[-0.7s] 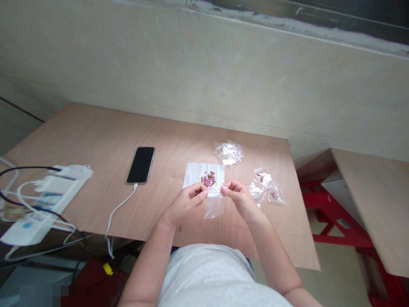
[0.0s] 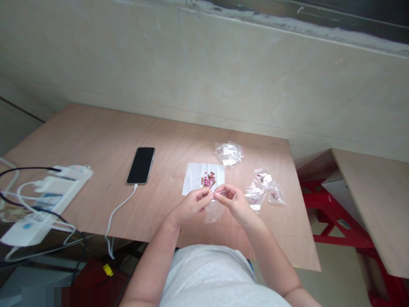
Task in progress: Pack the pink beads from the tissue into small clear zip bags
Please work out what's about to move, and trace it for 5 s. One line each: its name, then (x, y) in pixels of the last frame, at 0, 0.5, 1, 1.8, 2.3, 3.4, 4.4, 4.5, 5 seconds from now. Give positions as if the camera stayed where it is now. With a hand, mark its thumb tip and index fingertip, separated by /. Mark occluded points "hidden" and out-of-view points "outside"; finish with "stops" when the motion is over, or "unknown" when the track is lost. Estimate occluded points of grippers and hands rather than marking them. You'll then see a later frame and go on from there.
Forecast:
small clear zip bag: (215, 207) (216, 205) (214, 202) (215, 202) (213, 199) (215, 200) (213, 202) (213, 201) (213, 196)
left hand: (215, 197)/(209, 204) (213, 195)/(208, 202) (209, 195)/(204, 201) (209, 192)/(209, 195) (211, 193)/(212, 195) (207, 192)/(208, 194) (211, 196)/(212, 199) (210, 196)/(211, 199) (207, 190)/(208, 193)
right hand: (216, 195)/(216, 196) (223, 191)/(223, 192) (221, 191)/(219, 192) (223, 191)/(220, 191) (219, 192)/(218, 194) (224, 192)/(224, 196) (219, 196)/(220, 199) (219, 196)/(219, 197) (218, 192)/(219, 193)

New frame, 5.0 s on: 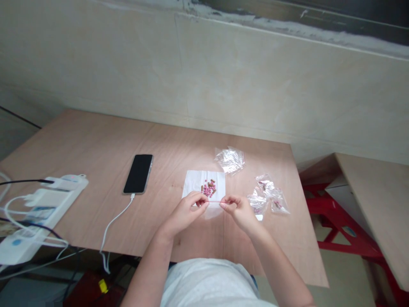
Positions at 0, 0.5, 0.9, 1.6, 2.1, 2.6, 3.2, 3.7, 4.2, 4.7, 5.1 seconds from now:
small clear zip bag: (214, 209) (235, 161) hidden hidden hidden hidden hidden hidden hidden hidden hidden
small clear zip bag: (258, 201) (258, 201) (257, 204) (223, 221) (213, 221) (208, 220) (210, 216) (211, 215) (201, 202) (197, 199) (199, 194)
left hand: (208, 203)/(209, 207) (200, 198)/(203, 199) (205, 203)/(208, 204) (229, 224)/(227, 223) (213, 213)/(215, 214) (207, 215)/(208, 213) (208, 216)/(219, 207) (216, 228)/(216, 200) (205, 209)/(200, 195) (197, 206)/(193, 189) (197, 204)/(192, 186)
right hand: (220, 205)/(221, 205) (248, 164)/(247, 161) (257, 202)/(257, 201) (220, 213)/(227, 217) (212, 210)/(217, 212) (212, 213)/(217, 216) (213, 217)/(218, 221) (220, 203)/(219, 207) (208, 208)/(209, 206) (205, 198)/(208, 200) (207, 196)/(209, 200)

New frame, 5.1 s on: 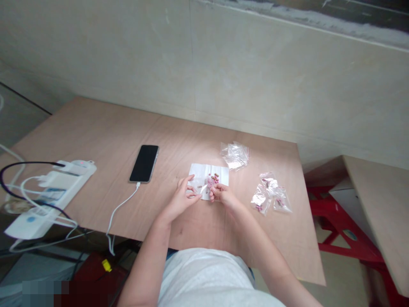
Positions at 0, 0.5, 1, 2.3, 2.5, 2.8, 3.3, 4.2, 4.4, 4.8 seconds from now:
small clear zip bag: (203, 185) (207, 185) (218, 206) (221, 213) (220, 219) (220, 219) (219, 209) (252, 171) stops
left hand: (200, 195)/(195, 178) (202, 195)/(198, 178) (217, 192)/(219, 191) (219, 196)/(217, 202) (222, 199)/(217, 208) (219, 198)/(215, 206) (210, 194)/(212, 201) (208, 191)/(211, 191) (209, 193)/(212, 192) (215, 199)/(217, 200)
right hand: (210, 188)/(212, 192) (216, 187)/(216, 188) (231, 196)/(232, 179) (226, 195)/(225, 197) (225, 198)/(228, 201) (227, 196)/(224, 199) (230, 193)/(229, 194) (261, 164)/(260, 170) (262, 173)/(261, 174) (257, 206)/(255, 195)

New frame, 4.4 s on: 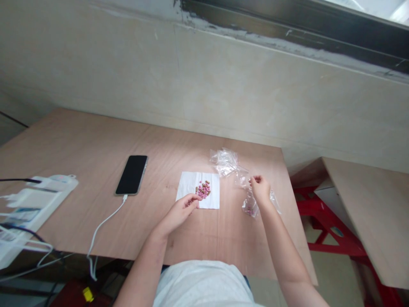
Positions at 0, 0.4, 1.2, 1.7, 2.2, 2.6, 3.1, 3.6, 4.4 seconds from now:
small clear zip bag: (250, 206) (249, 207) (213, 238) (208, 245) (204, 227) (204, 223) (203, 218) (182, 201) (181, 191)
left hand: (199, 202)/(203, 201) (206, 207)/(209, 209) (215, 222)/(211, 225) (214, 223)/(208, 226) (204, 219)/(206, 211) (201, 210)/(211, 211) (206, 229)/(209, 200) (191, 208)/(187, 194) (184, 203)/(181, 187)
right hand: (251, 178)/(251, 179) (249, 211)/(246, 200) (209, 215)/(213, 224) (211, 221)/(215, 227) (209, 220)/(212, 225) (210, 215)/(213, 223) (212, 206)/(211, 211) (202, 204)/(204, 197) (198, 197)/(200, 200)

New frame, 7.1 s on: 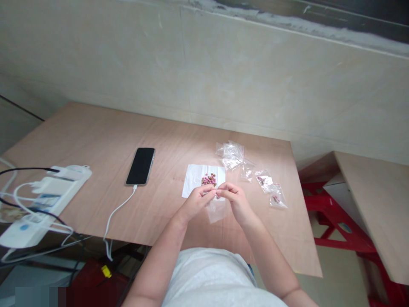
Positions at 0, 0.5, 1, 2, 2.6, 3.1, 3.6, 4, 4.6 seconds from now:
small clear zip bag: (217, 206) (217, 204) (236, 178) (243, 168) stops
small clear zip bag: (265, 181) (265, 181) (265, 181) (262, 182) (219, 205) (215, 209) (210, 205) (212, 205) (209, 196)
left hand: (218, 192)/(213, 201) (210, 190)/(206, 197) (204, 189)/(206, 193) (208, 193)/(208, 198) (215, 201)/(216, 205) (216, 207)/(213, 210) (209, 206)/(209, 201) (207, 203)/(217, 192) (214, 208)/(209, 195)
right hand: (219, 192)/(220, 195) (225, 189)/(224, 192) (243, 167)/(240, 171) (265, 175)/(266, 174) (221, 198)/(229, 191) (214, 204)/(216, 212) (216, 207)/(220, 213) (220, 208)/(224, 213) (220, 189)/(220, 191)

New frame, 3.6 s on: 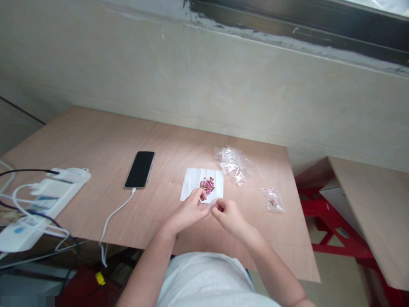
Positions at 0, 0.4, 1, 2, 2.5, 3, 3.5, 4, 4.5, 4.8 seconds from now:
small clear zip bag: (208, 207) (211, 207) (207, 199) (194, 191) (199, 186) (203, 188) (206, 187) (213, 194) (211, 207) (212, 213)
left hand: (208, 208)/(208, 203) (205, 206)/(215, 195) (213, 210)/(207, 197) (194, 198)/(189, 183) (191, 189)/(190, 180) (199, 188)/(199, 180) (197, 188)/(197, 180) (203, 193)/(203, 184) (211, 192)/(212, 196) (214, 196)/(214, 200)
right hand: (215, 210)/(218, 215) (218, 210)/(222, 215) (218, 191)/(218, 194) (207, 191)/(208, 195) (207, 191)/(208, 196) (211, 192)/(210, 196) (214, 192)/(212, 193) (227, 194)/(228, 182) (220, 194)/(220, 195) (217, 196)/(219, 199)

